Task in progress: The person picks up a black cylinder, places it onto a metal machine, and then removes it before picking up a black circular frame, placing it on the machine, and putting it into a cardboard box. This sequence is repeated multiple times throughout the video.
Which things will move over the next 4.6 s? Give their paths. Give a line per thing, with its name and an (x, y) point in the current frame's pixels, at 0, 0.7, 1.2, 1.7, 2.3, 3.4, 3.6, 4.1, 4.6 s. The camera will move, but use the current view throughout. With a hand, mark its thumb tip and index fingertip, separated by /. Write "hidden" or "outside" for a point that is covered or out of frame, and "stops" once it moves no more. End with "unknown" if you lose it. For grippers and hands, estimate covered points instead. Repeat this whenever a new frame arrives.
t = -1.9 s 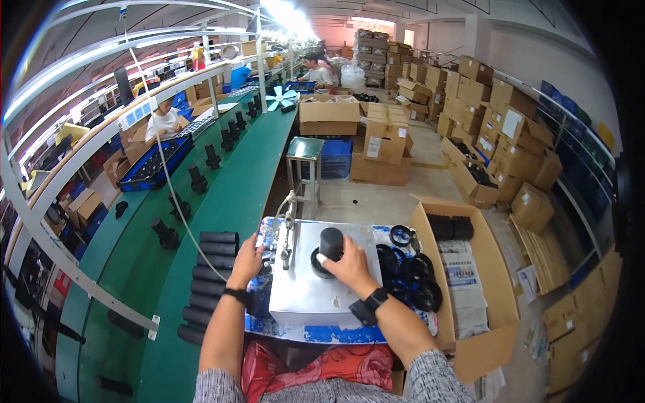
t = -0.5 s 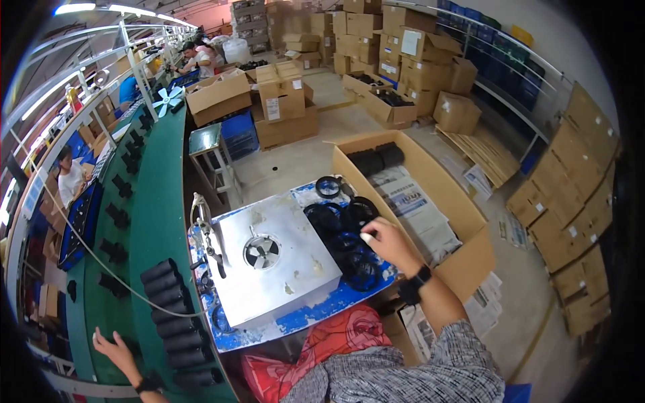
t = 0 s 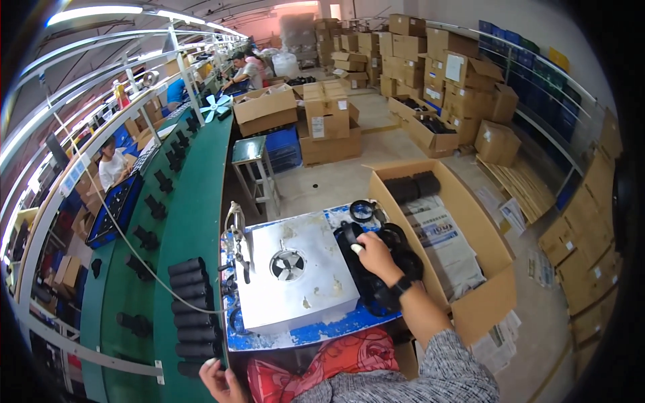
black circular frame: (350, 237) (300, 319) (293, 311) (282, 257) (283, 263) (287, 263) stops
left hand: (231, 370)/(216, 358) (295, 324)/(290, 304) (292, 316)/(278, 303) (281, 261)/(269, 252) (270, 274)/(264, 264) (272, 287)/(268, 278) (291, 281)/(289, 267) (285, 277)/(285, 269) (288, 281)/(285, 271)
right hand: (356, 248)/(360, 245) (313, 316)/(308, 295) (301, 318)/(299, 292) (292, 260)/(292, 242) (289, 276)/(288, 244) (292, 268)/(294, 245) (293, 259)/(293, 242) (295, 256)/(292, 241) (296, 258)/(295, 248)

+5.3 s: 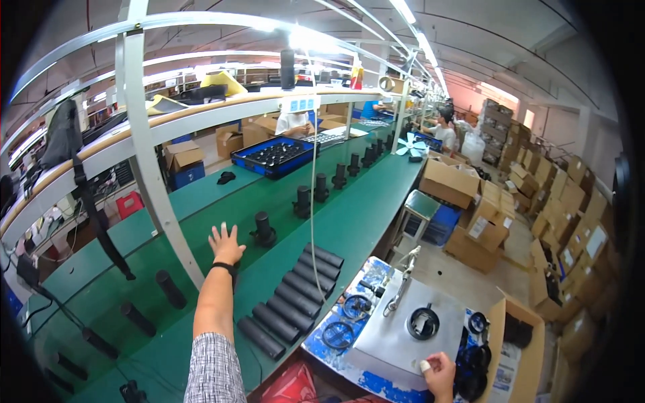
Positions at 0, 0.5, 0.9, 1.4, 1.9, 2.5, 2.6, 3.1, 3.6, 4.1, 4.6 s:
black cylinder: hidden hidden hidden hidden (294, 311) (402, 368) (415, 368) (463, 324) (442, 309) stops
left hand: (237, 242)/(233, 222) (245, 245)/(240, 231) (247, 239)/(243, 230) (252, 250)/(248, 237) (336, 337)/(335, 311) (374, 394)/(378, 366) (380, 392)/(382, 362) (390, 352)/(393, 341) (391, 346)/(391, 346) (387, 344)/(387, 342) (361, 282)/(361, 278)
right hand: (422, 363)/(428, 362) (439, 370)/(444, 366) (445, 362)/(445, 366) (444, 355)/(442, 364) (426, 372)/(438, 359) (388, 380)/(397, 365) (403, 374)/(409, 362) (453, 320)/(460, 312) (426, 309)/(447, 298) (422, 317)/(437, 301) (421, 319)/(437, 307)

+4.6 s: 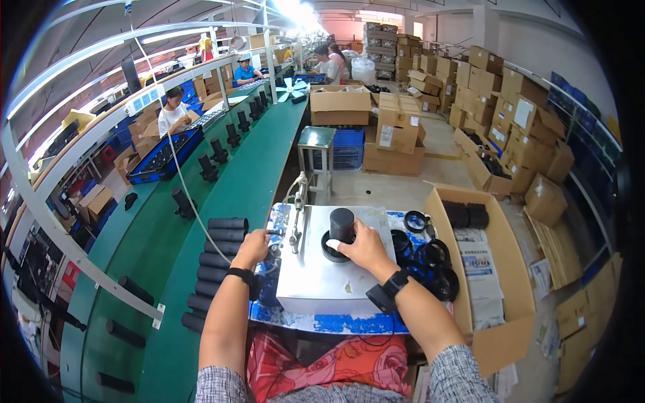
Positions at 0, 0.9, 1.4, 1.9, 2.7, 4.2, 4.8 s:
black circular frame: (337, 248) (363, 168) (208, 235) (164, 256) (171, 222) stops
black cylinder: (342, 228) (408, 156) (177, 262) (155, 245) (163, 213) stops
black circular frame: (415, 222) (415, 222) (415, 222) (415, 222) (416, 222) (333, 271) (337, 243)
left hand: (268, 236)/(267, 232) (266, 316)/(255, 296) (190, 264)/(171, 247) (155, 244)/(143, 230) (242, 338)/(237, 326) (330, 276)/(315, 262) (332, 246)/(323, 236)
right hand: (334, 244)/(346, 225) (382, 177)/(388, 145) (310, 318)/(309, 296) (416, 328)/(418, 321) (411, 225)/(411, 224) (339, 277)/(352, 256) (345, 250)/(352, 230)

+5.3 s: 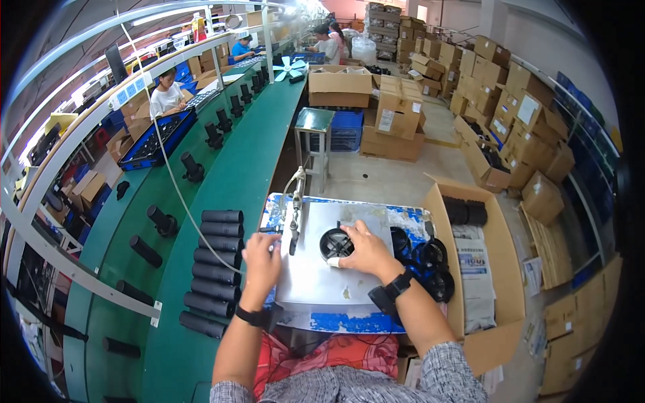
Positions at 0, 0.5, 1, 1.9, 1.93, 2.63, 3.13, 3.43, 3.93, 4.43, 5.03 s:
black cylinder: (145, 251) (145, 251) (145, 251) (145, 251) (145, 251) (153, 247) (284, 312) (361, 226) (339, 232) stops
left hand: (279, 249)/(279, 237) (258, 230)/(258, 215) (330, 264)/(337, 254) (250, 256)/(247, 245) (221, 248)/(219, 241) (154, 242)/(151, 229) (295, 315)/(285, 285) (307, 294)/(300, 278) (308, 294)/(307, 285) (301, 290)/(300, 283) (269, 229)/(265, 224)
right hand: (334, 263)/(344, 228) (329, 264)/(342, 230) (342, 244)/(345, 226) (367, 249)/(375, 243) (366, 263)/(374, 258) (339, 290)/(346, 282) (290, 316)/(298, 280) (349, 235)/(359, 217) (331, 242)/(351, 221) (334, 245)/(347, 221) (331, 246)/(345, 227)

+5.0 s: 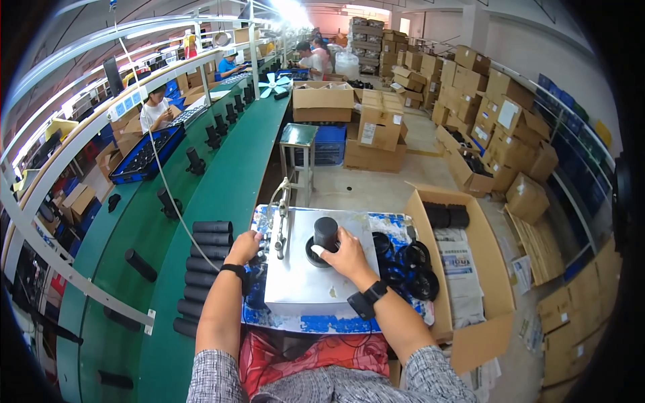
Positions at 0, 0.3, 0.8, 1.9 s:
black circular frame: (319, 253) (348, 195) hidden hidden
black cylinder: (324, 235) (372, 180) (176, 286) hidden
left hand: (260, 239)/(256, 235) (246, 272)/(237, 256) (188, 288)/(166, 272) (245, 330)/(243, 321)
right hand: (318, 250)/(331, 233) (359, 198)/(372, 179) (295, 320)/(292, 297) (422, 258)/(423, 258)

